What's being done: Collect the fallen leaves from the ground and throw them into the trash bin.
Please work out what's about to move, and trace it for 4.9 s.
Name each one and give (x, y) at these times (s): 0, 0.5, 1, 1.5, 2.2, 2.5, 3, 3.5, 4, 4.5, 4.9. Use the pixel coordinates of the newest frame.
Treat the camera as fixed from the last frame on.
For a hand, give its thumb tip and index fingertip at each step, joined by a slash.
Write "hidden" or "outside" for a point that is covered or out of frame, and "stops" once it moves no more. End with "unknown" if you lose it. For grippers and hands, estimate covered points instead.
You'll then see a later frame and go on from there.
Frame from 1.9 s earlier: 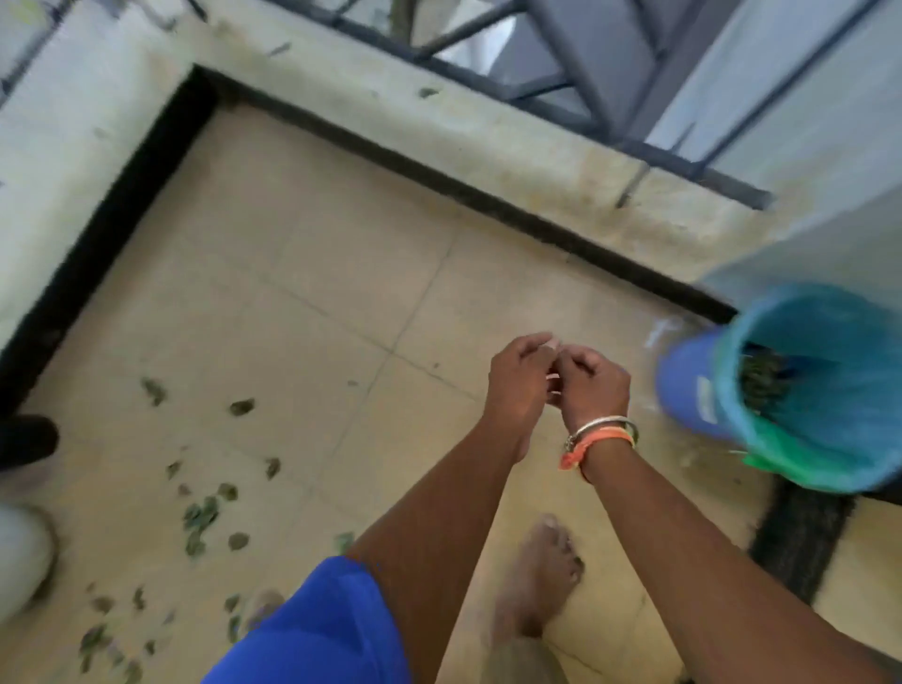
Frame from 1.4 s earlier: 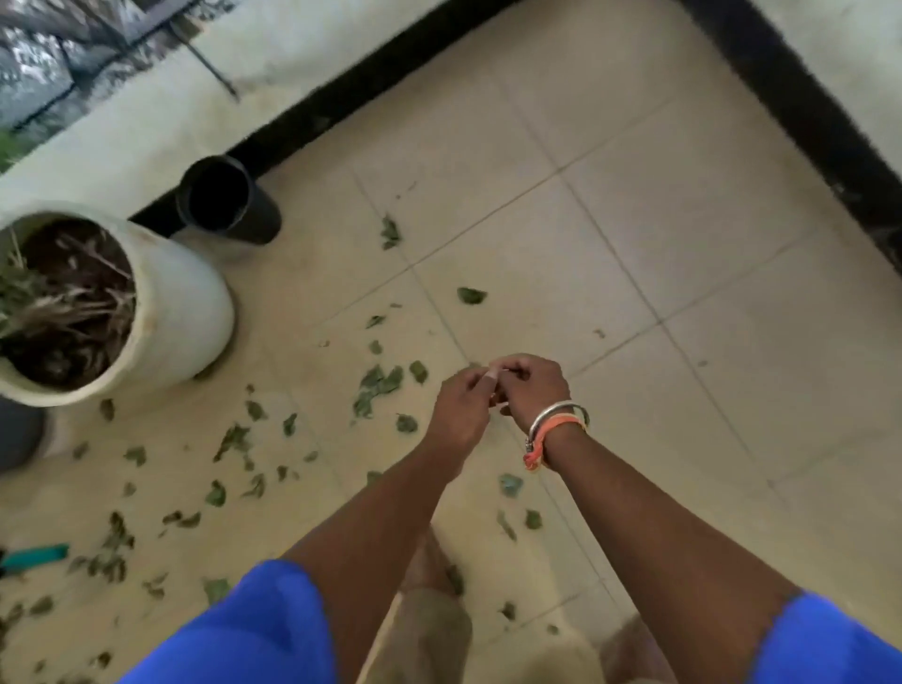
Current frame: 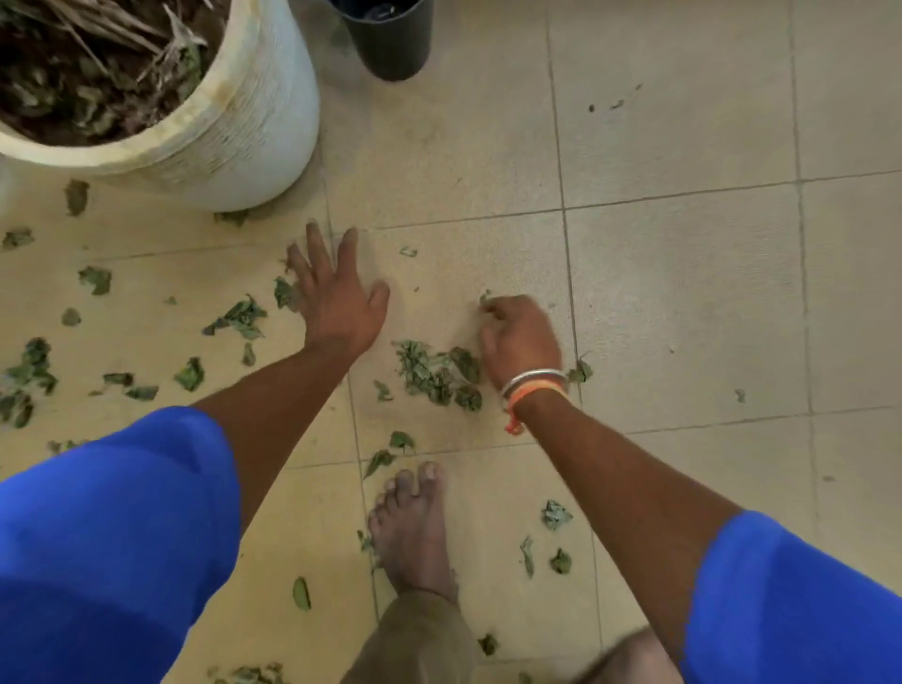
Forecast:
bunch of dry green leaves: (437, 374) (471, 390) (430, 390) stops
left hand: (381, 286)/(351, 236) (465, 362)/(467, 325) (461, 338)/(484, 299) (369, 465)/(374, 436) (474, 495)/(460, 446) (480, 466)/(454, 421) (415, 503)/(390, 468) (416, 569)/(391, 548) outside outside outside
right hand: (489, 319)/(486, 304) (509, 356)/(505, 344) (511, 323)/(511, 300) (606, 465)/(602, 475) (690, 407)/(752, 392) (493, 455)/(509, 400) (597, 423)/(559, 411) (501, 533)/(480, 492) outside outside outside

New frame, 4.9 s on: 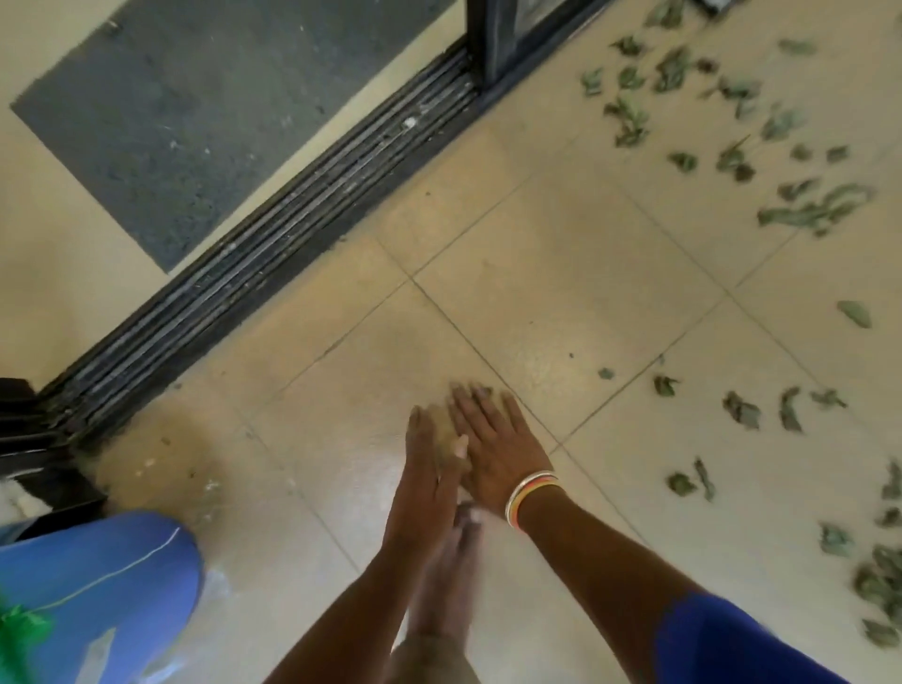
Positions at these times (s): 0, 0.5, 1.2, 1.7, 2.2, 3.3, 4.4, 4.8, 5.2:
bunch of dry green leaves: (884, 581) (884, 581) (884, 581) (884, 581) (878, 554) (888, 509) outside outside (725, 143)
left hand: (474, 446)/(438, 403) (626, 439)/(596, 384) (753, 386)/(709, 330) (835, 443)/(814, 387) (887, 391)/(876, 333) outside outside outside outside
right hand: (463, 453)/(469, 397) (592, 528)/(602, 461) (654, 415)/(688, 362) (703, 525)/(740, 469) (887, 557)/outside (855, 556)/outside outside outside (856, 0)/(779, 7)

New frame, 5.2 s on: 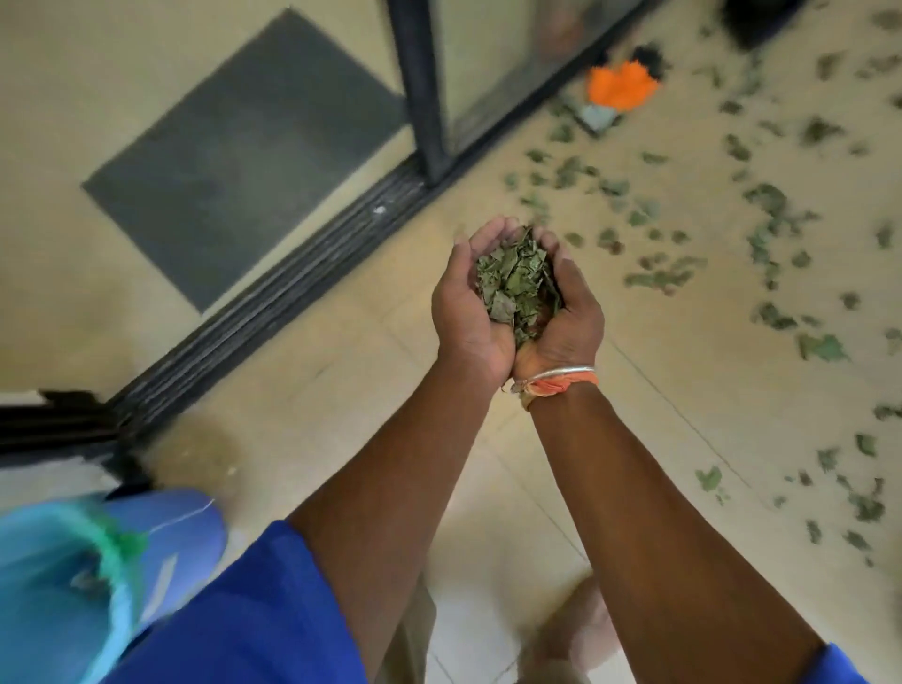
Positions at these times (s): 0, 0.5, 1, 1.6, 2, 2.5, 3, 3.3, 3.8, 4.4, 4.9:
bunch of dry green leaves: (516, 283) (77, 489) outside (87, 583) (87, 583) (87, 583) hidden hidden hidden hidden hidden
left hand: (451, 240)/(492, 230) outside outside (11, 593)/(13, 589) (14, 562)/outside (430, 391)/(421, 357) (730, 530)/(724, 456) (847, 589)/(860, 500) (752, 571)/(778, 523) (701, 504)/(701, 463) (719, 472)/(708, 431)
right hand: (524, 256)/(514, 243) (6, 479)/outside outside (55, 608)/(40, 591) (7, 540)/(33, 547) (429, 374)/(432, 369) (738, 538)/(779, 515) (808, 601)/(874, 597) (693, 564)/(745, 575) (647, 494)/(698, 507) (628, 519)/(667, 484)

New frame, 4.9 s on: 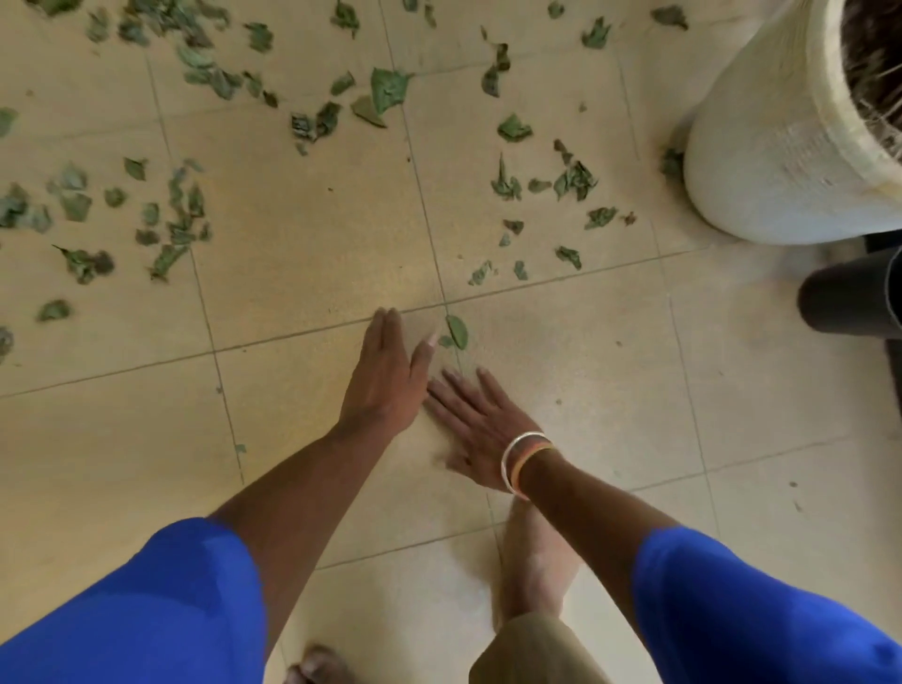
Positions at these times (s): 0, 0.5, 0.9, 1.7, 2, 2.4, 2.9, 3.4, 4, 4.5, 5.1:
bunch of dry green leaves: (564, 182) (564, 182) (564, 182) (552, 180) (558, 169) (545, 129) (545, 129) (545, 129) (484, 101) (497, 138) (475, 140)
left hand: (429, 339)/(390, 308) (453, 297)/(412, 300) (516, 268)/(526, 211) (495, 272)/(537, 233) (512, 167)/(523, 95) (490, 202)/(488, 95) (484, 204)/(487, 91) (482, 204)/(486, 92) (420, 97)/(408, 5) (478, 84)/(471, 46) (447, 89)/(439, 61)
right hand: (443, 458)/(430, 389) (464, 350)/(482, 283) (544, 232)/(622, 227) (584, 170)/(638, 162) (531, 215)/(597, 215) (568, 114)/(623, 99) (576, 16)/outside outside (515, 54)/(543, 16) (536, 117)/(587, 98) (498, 112)/(535, 100)

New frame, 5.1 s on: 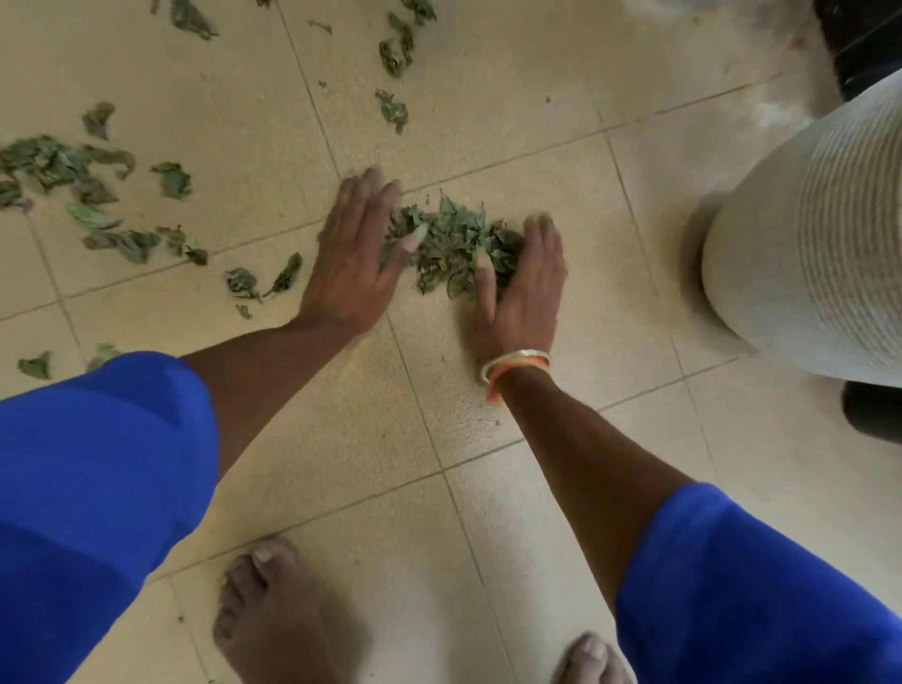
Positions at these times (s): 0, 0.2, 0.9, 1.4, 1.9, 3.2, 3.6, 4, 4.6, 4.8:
bunch of dry green leaves: (451, 245) (435, 215) (387, 141) outside hidden outside outside outside hidden hidden
left hand: (415, 231)/(399, 187) (427, 204)/(432, 181) (322, 15)/(356, 52) unknown
right hand: (481, 250)/(521, 219) (455, 210)/(452, 184) (395, 52)/(383, 43) unknown

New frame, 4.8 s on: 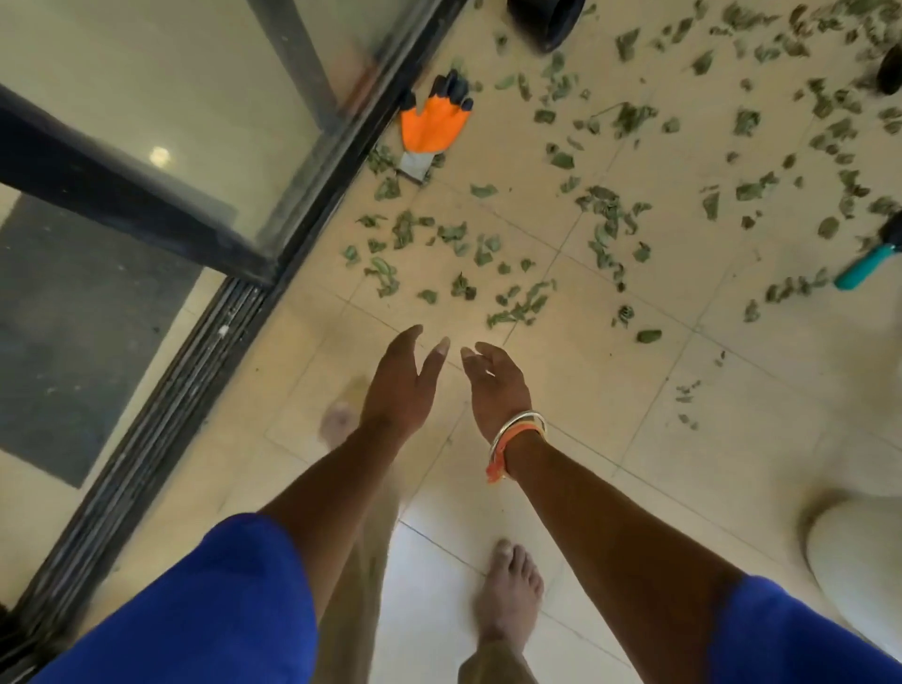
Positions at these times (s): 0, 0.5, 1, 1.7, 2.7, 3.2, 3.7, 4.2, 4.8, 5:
bunch of dry green leaves: (440, 251) (440, 251) (421, 233) (413, 206) (447, 203) (442, 186) (442, 186) (442, 186) (488, 195) (496, 195)
orange gardening glove: (433, 126) (433, 126) (433, 126) (433, 126) (461, 79) (435, 62) (398, 169) stops
left hand: (439, 337)/(418, 318) (371, 254)/(357, 239) (347, 219)/(340, 203) (404, 206)/(393, 178) (483, 199)/(483, 171) (453, 184)/(447, 165) (384, 374)/(379, 370) (419, 197)/(423, 175) (463, 210)/(459, 183) (488, 195)/(483, 168)
right hand: (462, 345)/(467, 340) (367, 294)/(379, 260) (355, 286)/(348, 248) (409, 229)/(427, 201) (486, 64)/(488, 69) (460, 49)/(462, 48) (412, 185)/(412, 173) (387, 291)/(393, 252) (459, 337)/(453, 300) (493, 269)/(495, 232)

